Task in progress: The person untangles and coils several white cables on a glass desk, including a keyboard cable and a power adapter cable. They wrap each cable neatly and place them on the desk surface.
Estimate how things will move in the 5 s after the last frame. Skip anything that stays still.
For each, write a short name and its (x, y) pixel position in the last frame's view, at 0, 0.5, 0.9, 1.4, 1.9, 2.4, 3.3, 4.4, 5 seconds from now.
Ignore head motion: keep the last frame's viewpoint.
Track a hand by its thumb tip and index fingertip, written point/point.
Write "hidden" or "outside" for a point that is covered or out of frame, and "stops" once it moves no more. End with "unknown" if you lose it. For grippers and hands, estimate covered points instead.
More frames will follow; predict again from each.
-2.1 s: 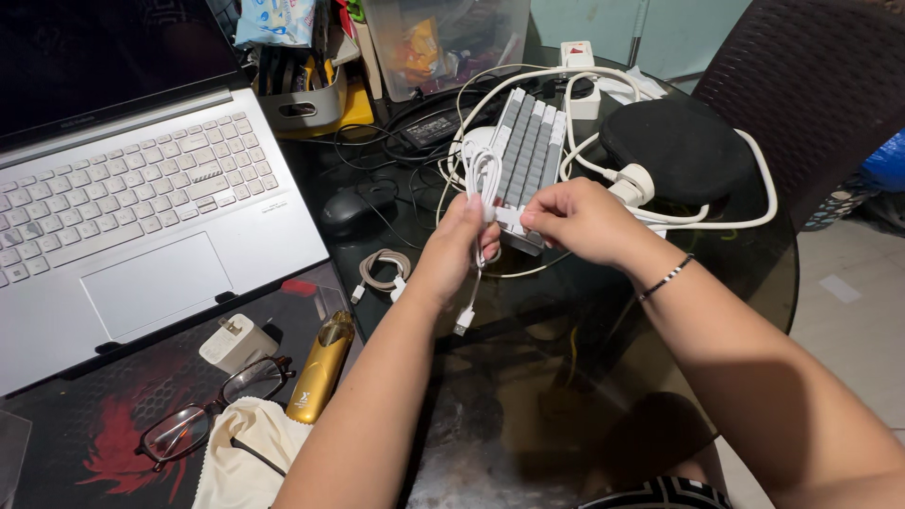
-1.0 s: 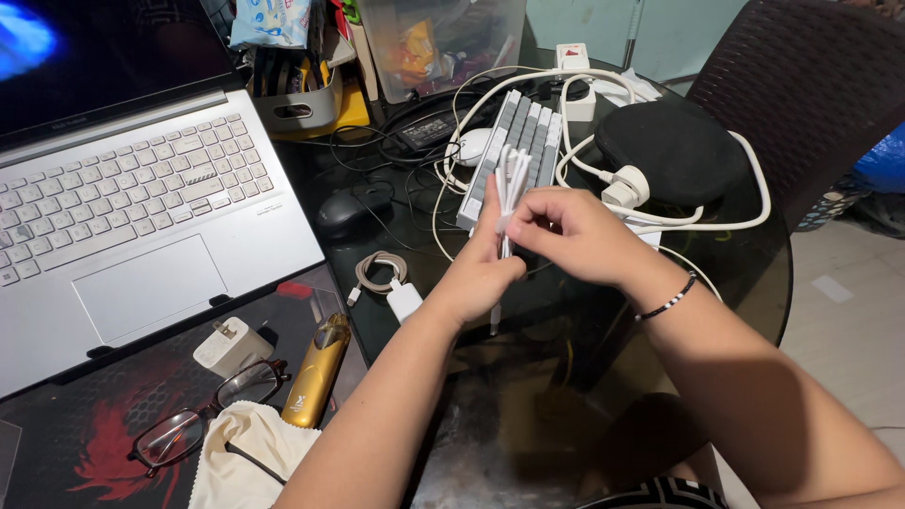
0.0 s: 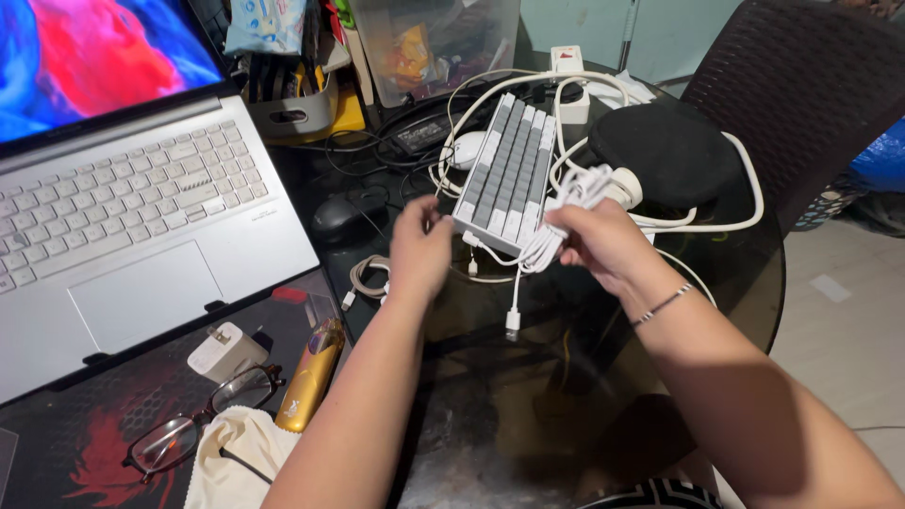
grey and white keyboard: (506, 173) (518, 171) (519, 169) (511, 178) (543, 144) (609, 106) (586, 125) (611, 143) (672, 126)
bundled white keyboard cable: (563, 219) (578, 240) (568, 238) (557, 227) (559, 236) (558, 222) (487, 198) (489, 120) (603, 90)
left hand: (447, 218)/(434, 198) (461, 189)/(461, 213) (484, 202)/(472, 194) (470, 219)/(473, 213) (463, 210)/(469, 201) (564, 245)/(566, 294) (469, 176)/(463, 162) (496, 149)/(489, 145) (589, 121)/(600, 120)
right hand: (552, 214)/(549, 214) (562, 231)/(571, 217) (559, 232)/(551, 224) (566, 199)/(557, 189) (566, 166)/(551, 165) (589, 164)/(583, 156) (710, 166)/(669, 145) (681, 195)/(649, 192) (701, 144)/(684, 145)

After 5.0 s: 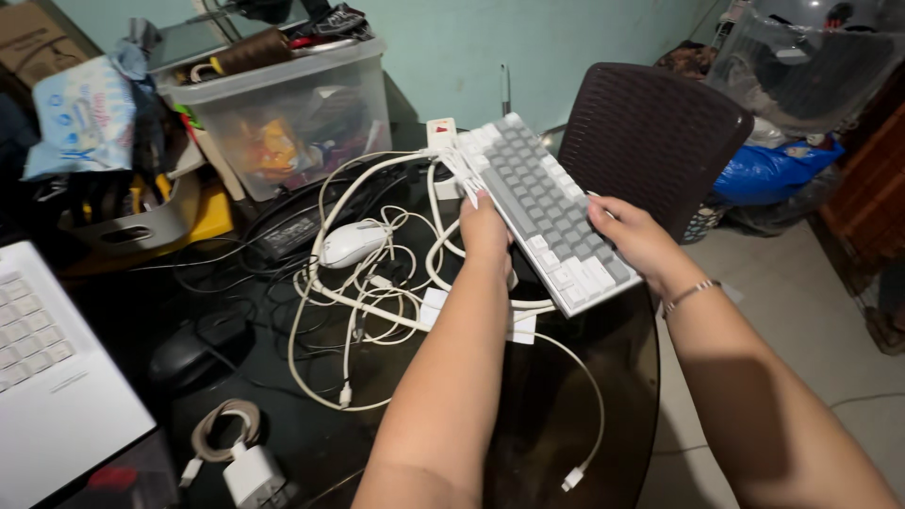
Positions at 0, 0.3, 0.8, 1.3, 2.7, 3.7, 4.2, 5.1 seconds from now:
grey and white keyboard: (544, 212) (547, 211) (533, 211) (536, 214) (549, 206) (533, 203) (523, 197) (520, 229)
bundled white keyboard cable: (467, 181) (471, 177) (456, 189) (443, 201) stops
thick white power cord with plug: (526, 304) (526, 304) (526, 304) (526, 304) (526, 304) (541, 317) (580, 292) (329, 142)
left hand: (481, 189)/(493, 184) (493, 205)/(499, 215) (481, 215)/(467, 221) (456, 226)/(459, 224) (477, 304)/(461, 259) (553, 349)/(556, 302) (600, 313)/(577, 255) (361, 122)/(324, 136)
right hand: (589, 208)/(576, 206) (593, 207)/(582, 203) (574, 212)/(576, 195) (568, 213)/(589, 186) (537, 269)/(567, 186) (539, 212)/(585, 205) (544, 215)/(571, 223) (524, 294)/(553, 211)

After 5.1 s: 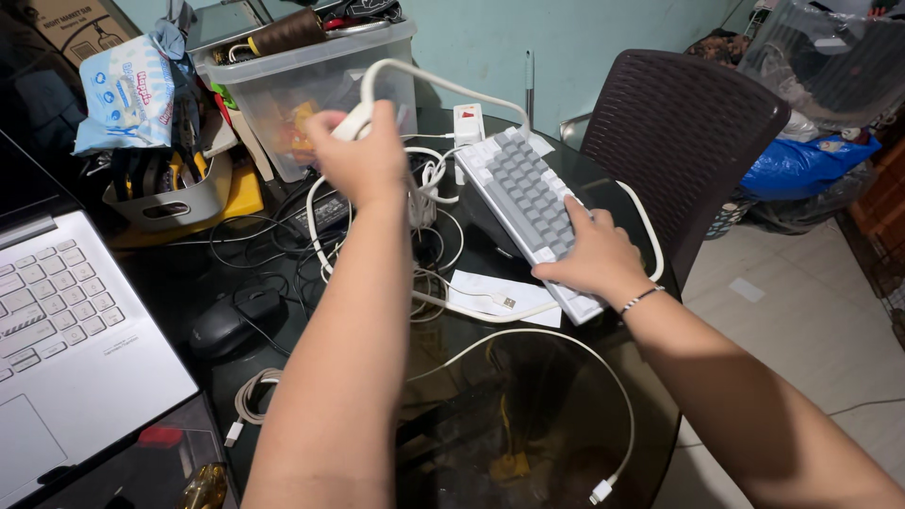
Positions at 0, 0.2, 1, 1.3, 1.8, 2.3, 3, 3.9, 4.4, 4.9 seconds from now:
grey and white keyboard: (537, 215) (543, 217) (535, 194) (524, 191) (513, 186) (528, 182) (586, 162) (659, 167) (664, 195) (562, 204)
bundled white keyboard cable: (427, 191) (427, 191) (427, 191) (425, 182) (435, 167) (465, 162) (520, 154) (520, 154) (526, 212) (426, 200)
thick white power cord with plug: (356, 122) (293, 142) (294, 205) (290, 274) stops
black oval pouch: (495, 226) (495, 226) (495, 226) (495, 226) (495, 226) (495, 226) (558, 198) (515, 220) (501, 239) (501, 239)
left hand: (383, 105)/(346, 119) (312, 116)/(285, 143) (320, 233)/(251, 219) (418, 185)/(406, 189) (443, 208)/(429, 203) (451, 133)/(434, 152) (534, 201)/(507, 184) (481, 211)/(431, 191) (506, 176)/(518, 184) (437, 187)/(425, 194)
right hand: (541, 280)/(571, 197) (550, 276)/(578, 196) (552, 242)/(562, 166) (536, 242)/(553, 165) (525, 236)/(540, 163) (538, 224)/(558, 157) (599, 202)/(619, 132) (692, 236)/(705, 132) (707, 276)/(707, 158) (597, 255)/(591, 174)

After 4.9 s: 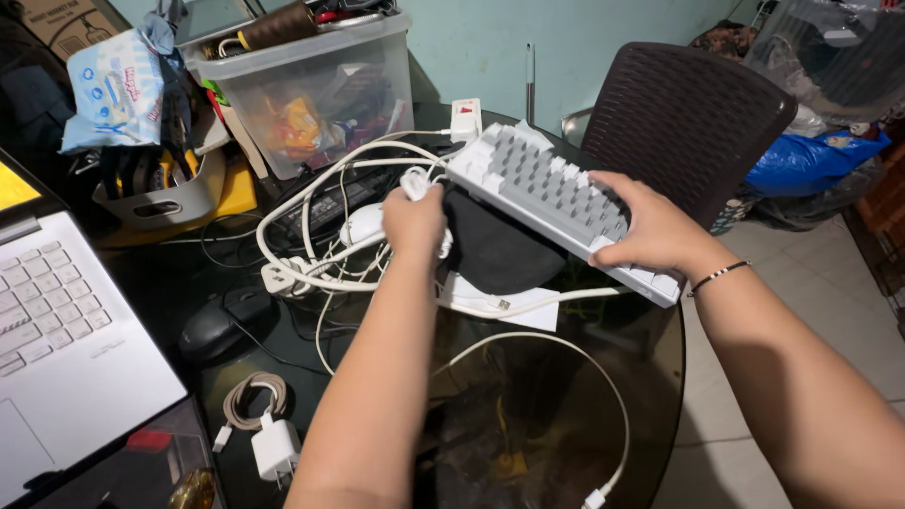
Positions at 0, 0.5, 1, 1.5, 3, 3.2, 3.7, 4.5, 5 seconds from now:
grey and white keyboard: (563, 209) (545, 225) (499, 226) (456, 312) (381, 234) (342, 210) (337, 203) (273, 192) (265, 190)
bundled white keyboard cable: (424, 205) (398, 217) (427, 260) (351, 293) (241, 238) (204, 252) (202, 275) (138, 274) (145, 273)
thick white power cord with plug: (287, 276) (287, 276) (287, 276) (287, 276) (607, 316) (592, 322) (446, 347) (531, 67) (499, 222)
left hand: (437, 191)/(425, 198) (409, 192)/(408, 202) (408, 206)/(421, 198) (372, 241)/(356, 231) (266, 198)/(272, 192) (224, 207)/(230, 203) (223, 223)/(216, 240) (145, 224)/(136, 249) (149, 225)/(140, 262)
right hand: (598, 261)/(592, 178) (581, 284)/(573, 197) (537, 306)/(544, 196) (480, 403)/(504, 279) (610, 255)/(658, 228) (619, 266)/(633, 225) (450, 372)/(463, 356) (560, 83)/(559, 91) (508, 166)/(511, 149)

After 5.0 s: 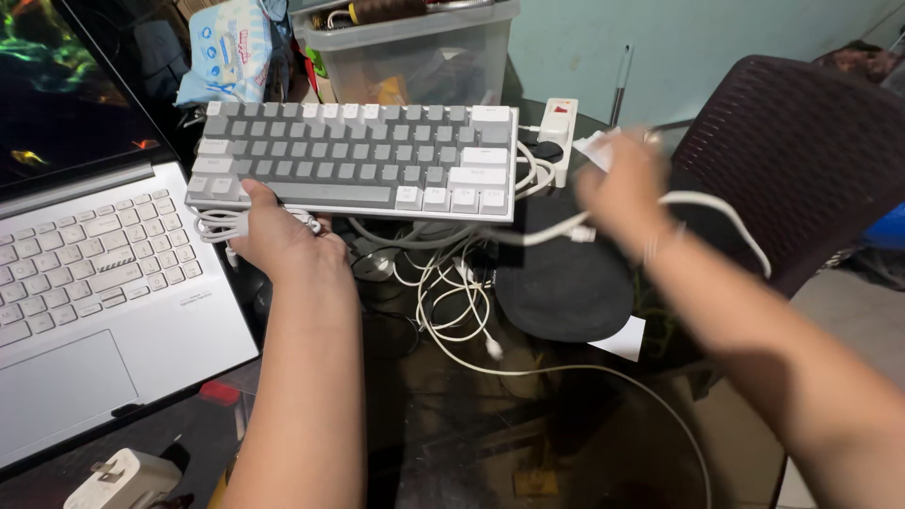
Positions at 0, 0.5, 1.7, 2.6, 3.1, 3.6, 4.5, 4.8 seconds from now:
grey and white keyboard: (353, 161) (354, 165) (446, 200) (406, 210) (456, 254) (589, 285) (709, 252) (665, 239)
bundled white keyboard cable: (247, 223) (237, 233) (306, 212) (276, 217) (323, 208) (472, 272) (709, 340) (623, 295)
thick white power cord with plug: (573, 223) (368, 249) stops
black oval pouch: (563, 280) (576, 260) (614, 292) (605, 206) (583, 199) (593, 201) stops
left hand: (253, 180)/(237, 213) (242, 182)/(232, 196) (330, 174)/(313, 171) (306, 184)/(286, 179) (361, 192)/(358, 181) (513, 252)/(476, 250) (733, 356)/(708, 332) (632, 286)/(612, 271)
right hand: (593, 167)/(598, 150) (525, 321)/(536, 315) (562, 404)/(525, 378) (655, 248)/(642, 228) (623, 243)/(620, 226) (660, 251)/(640, 258) (764, 224)/(750, 256) (732, 209)/(733, 244)

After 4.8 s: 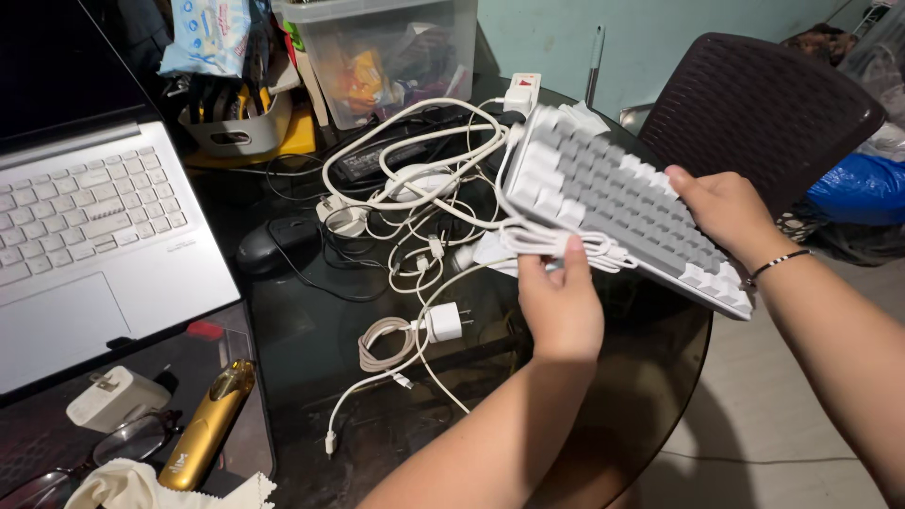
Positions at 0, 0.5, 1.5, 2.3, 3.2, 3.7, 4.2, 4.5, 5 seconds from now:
grey and white keyboard: (622, 209) (665, 263) (564, 238) (595, 238) (508, 287) stops
bundled white keyboard cable: (568, 247) (657, 328) (566, 275) (471, 367) stops
white charger with coiled braided cable: (407, 335) (407, 335) (407, 335) (407, 335) (407, 335) (336, 337) (332, 336) (330, 335) hidden
thin white charging cable: (428, 368) (428, 368) (428, 368) (394, 393) outside (324, 394) (413, 317) (479, 311) (420, 358)
left hand: (575, 238)/(561, 228) (667, 318)/(674, 320) (585, 292)/(578, 304) (382, 218)/(378, 224) (398, 249)/(399, 239) (310, 331)/(303, 311) (436, 276)/(431, 259) (459, 327)/(461, 307) (384, 218)/(386, 221)
right hand: (676, 176)/(679, 210) (681, 211)/(697, 239) (602, 181)/(619, 184) (489, 280)/(474, 230) (469, 238)/(455, 246) (452, 190)/(431, 198) (513, 76)/(498, 117) (548, 92)/(520, 121) (509, 209)/(557, 186)

